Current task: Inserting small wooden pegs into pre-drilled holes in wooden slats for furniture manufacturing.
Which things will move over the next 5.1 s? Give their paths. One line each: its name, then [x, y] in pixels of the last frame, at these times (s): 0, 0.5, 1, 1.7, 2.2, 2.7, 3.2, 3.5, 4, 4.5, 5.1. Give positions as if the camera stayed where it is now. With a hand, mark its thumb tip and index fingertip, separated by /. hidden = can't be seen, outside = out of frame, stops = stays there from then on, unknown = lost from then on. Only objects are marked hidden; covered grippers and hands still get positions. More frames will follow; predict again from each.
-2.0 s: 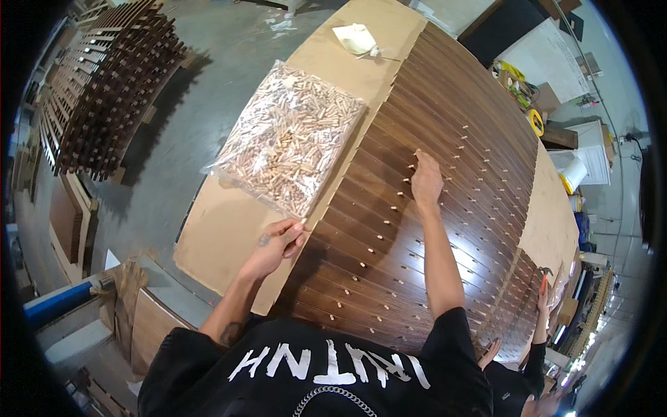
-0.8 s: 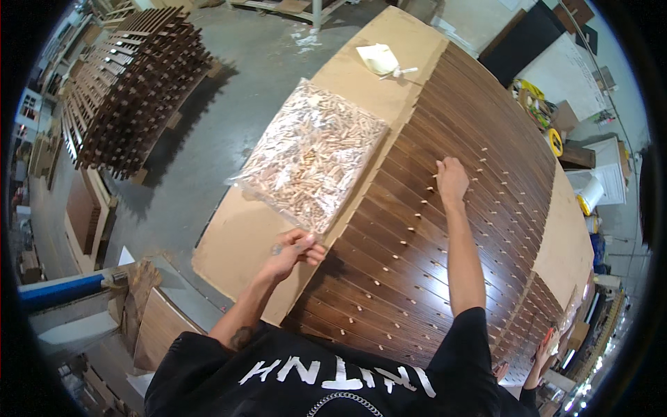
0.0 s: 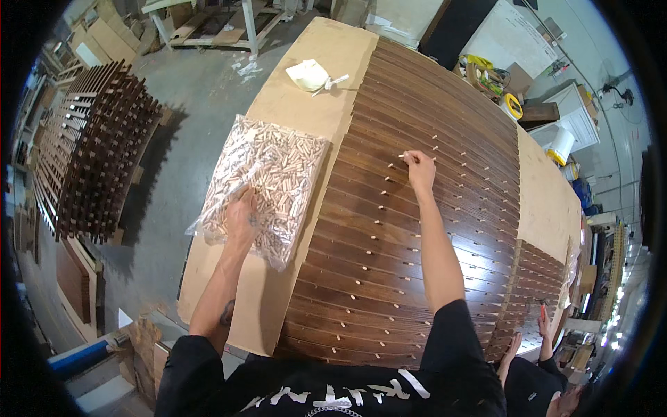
handful of wooden pegs: hidden [252, 192] [259, 191] [246, 185] [289, 249] [352, 326] [327, 337] [287, 340] [298, 302] [317, 255] [301, 230]
small wooden peg: hidden hidden hidden hidden hidden hidden hidden hidden hidden [316, 234] [395, 141]
left hand: [258, 203]/[255, 188] [262, 209]/[256, 185] [263, 223]/[266, 189] [253, 181]/[252, 183] [316, 283]/[327, 281] [346, 335]/[359, 302] [298, 312]/[325, 311] [282, 302]/[299, 309] [292, 273]/[307, 286] [314, 227]/[327, 240] [304, 207]/[310, 222]
right hand: [407, 153]/[409, 156] [393, 148]/[398, 152] [392, 154]/[397, 155] [327, 235]/[323, 234] [327, 261]/[313, 258] [366, 295]/[354, 293] [356, 320]/[327, 325] [323, 347]/[297, 338] [303, 314]/[302, 301] [338, 233]/[340, 231] [401, 142]/[404, 142]

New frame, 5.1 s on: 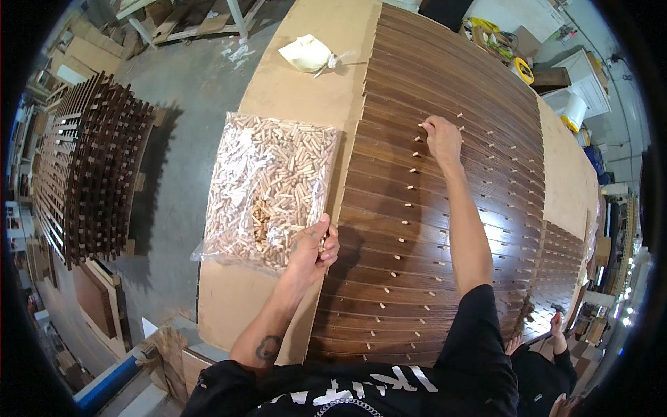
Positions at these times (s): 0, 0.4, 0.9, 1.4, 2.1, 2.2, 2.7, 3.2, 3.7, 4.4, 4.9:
handful of wooden pegs: [322, 244] [327, 228] [336, 220] [340, 211] [311, 210] [310, 209] [319, 207] [328, 213] [316, 225] [309, 227] [321, 215]
small wooden peg: hidden hidden [338, 210] [434, 112] [422, 111] [424, 111] [421, 114] [424, 110] stops
small wooden peg: hidden hidden hidden hidden hidden hidden hidden [329, 201] [423, 88] [417, 93] [424, 97]
left hand: [323, 216]/[331, 233] [328, 198]/[347, 215] [331, 189]/[344, 181] [341, 185]/[358, 190] [309, 186]/[328, 183] [308, 185]/[327, 183] [317, 182]/[336, 179] [320, 183]/[339, 181] [314, 201]/[333, 201] [307, 198]/[327, 198] [312, 187]/[332, 183]
right hand: [427, 124]/[429, 123] [424, 122]/[426, 118] [347, 213]/[347, 205] [443, 107]/[440, 105] [424, 108]/[431, 111] [427, 107]/[432, 110] [424, 113]/[435, 110] [334, 199]/[333, 197] [429, 84]/[431, 86] [416, 95]/[419, 94] [332, 213]/[330, 199]

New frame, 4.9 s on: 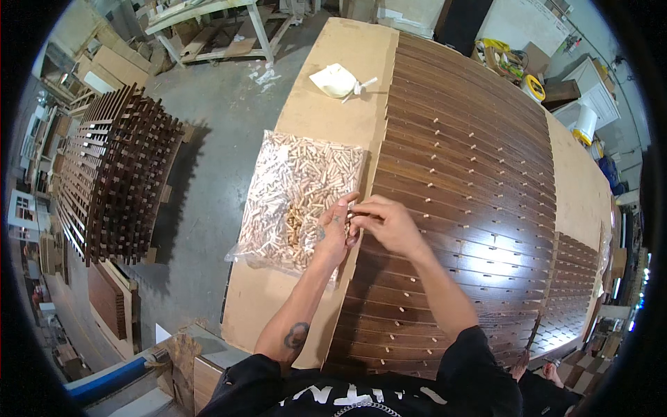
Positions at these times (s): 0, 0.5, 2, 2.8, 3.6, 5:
handful of wooden pegs: [348, 224] [343, 234] [343, 239] [327, 238] [349, 262] [323, 264]
small wooden peg: [350, 214] [410, 120] [404, 112] stops
small wooden peg: hidden hidden hidden hidden [340, 252] [403, 136]
left hand: [341, 198]/[358, 197] [341, 209]/[357, 214] [337, 210]/[360, 215] [318, 213]/[345, 214] [337, 230]/[360, 244] [314, 237]/[345, 248]
right hand: [358, 221]/[356, 210] [418, 117]/[419, 117] [411, 132]/[413, 133] [409, 121]/[410, 118] [349, 251]/[348, 247] [413, 136]/[415, 134]

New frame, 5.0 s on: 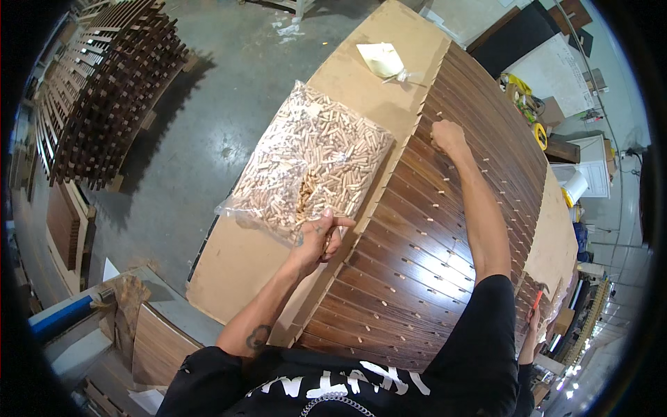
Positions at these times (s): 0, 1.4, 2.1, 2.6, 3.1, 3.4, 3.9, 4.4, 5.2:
handful of wooden pegs: [327, 241] [314, 255] [332, 272] [324, 264] [306, 261] [306, 264] [301, 264] [302, 263] [322, 273]
small wooden peg: hidden hidden [326, 280] [426, 174] [427, 153] stops
left hand: [328, 210]/[352, 228] [303, 222]/[338, 234] [330, 238]/[352, 255] [330, 235]/[347, 255] [310, 233]/[327, 252] [307, 234]/[326, 252] [299, 235]/[320, 252] [292, 231]/[324, 250] [307, 247]/[341, 250]
right hand: [438, 140]/[440, 139] [397, 173]/[398, 167] [336, 278]/[337, 268] [431, 171]/[431, 171] [426, 154]/[429, 156] [422, 164]/[422, 161] [419, 165]/[422, 165] [419, 165]/[424, 166] [324, 280]/[322, 263]

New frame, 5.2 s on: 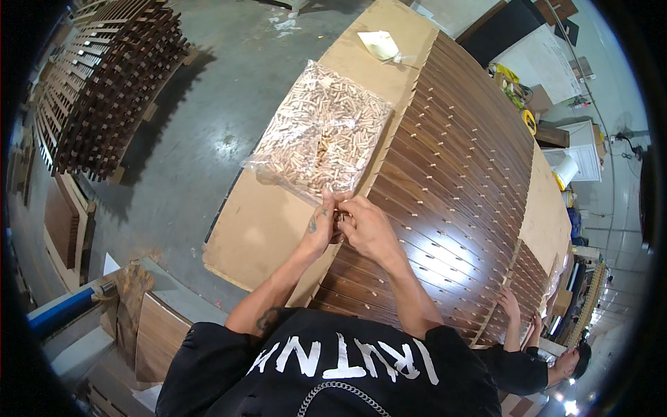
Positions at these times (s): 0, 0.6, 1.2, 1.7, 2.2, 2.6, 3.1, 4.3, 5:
handful of wooden pegs: [338, 220] [337, 217] [323, 218] [314, 221] [322, 218] [328, 224] [336, 233] [320, 226] [311, 227]
small wooden peg: [339, 210] [412, 153] [411, 145] [408, 146] hidden hidden hidden hidden hidden
small wooden peg: hidden hidden hidden hidden hidden [330, 221] [339, 226] [400, 170] [401, 170]
left hand: [325, 192]/[352, 200] [334, 186]/[358, 199] [318, 188]/[344, 200] [309, 192]/[337, 202] [309, 186]/[344, 197] [316, 191]/[346, 205] [329, 199]/[353, 227] [313, 194]/[340, 213] [302, 195]/[331, 214]
right hand: [342, 222]/[339, 206] [415, 150]/[414, 150] [411, 143]/[415, 145] [410, 160]/[408, 160] [408, 156]/[409, 155] [340, 224]/[342, 217] [349, 227]/[343, 221] [403, 168]/[407, 170] [398, 180]/[402, 185]

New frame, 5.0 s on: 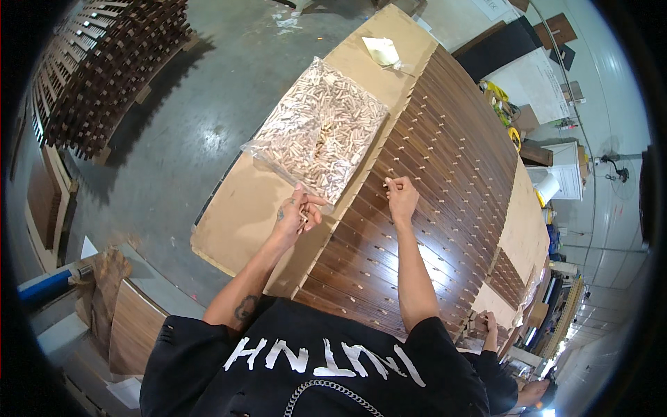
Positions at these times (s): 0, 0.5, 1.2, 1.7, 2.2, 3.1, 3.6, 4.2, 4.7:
handful of wooden pegs: [304, 216] [306, 218] [318, 225] [320, 228] [311, 225] [306, 222] stops
small wooden peg: hidden hidden hidden [348, 209] [379, 193] [379, 194] [379, 194] hidden hidden
small wooden peg: hidden hidden hidden hidden hidden [373, 207] [373, 207] [366, 219] hidden
left hand: [298, 184]/[324, 204] [299, 185]/[326, 205] [309, 191]/[333, 199] [318, 194]/[343, 211] [314, 194]/[334, 210] [307, 192]/[328, 209] [301, 191]/[324, 207] [303, 191]/[324, 209] [307, 191]/[328, 208]
right hand: [388, 179]/[392, 185] [384, 179]/[391, 184] [322, 227]/[322, 218] [356, 210]/[354, 205] [386, 191]/[389, 188] [377, 205]/[380, 206] [375, 204]/[378, 207] [369, 212]/[376, 204] [370, 204]/[376, 199]

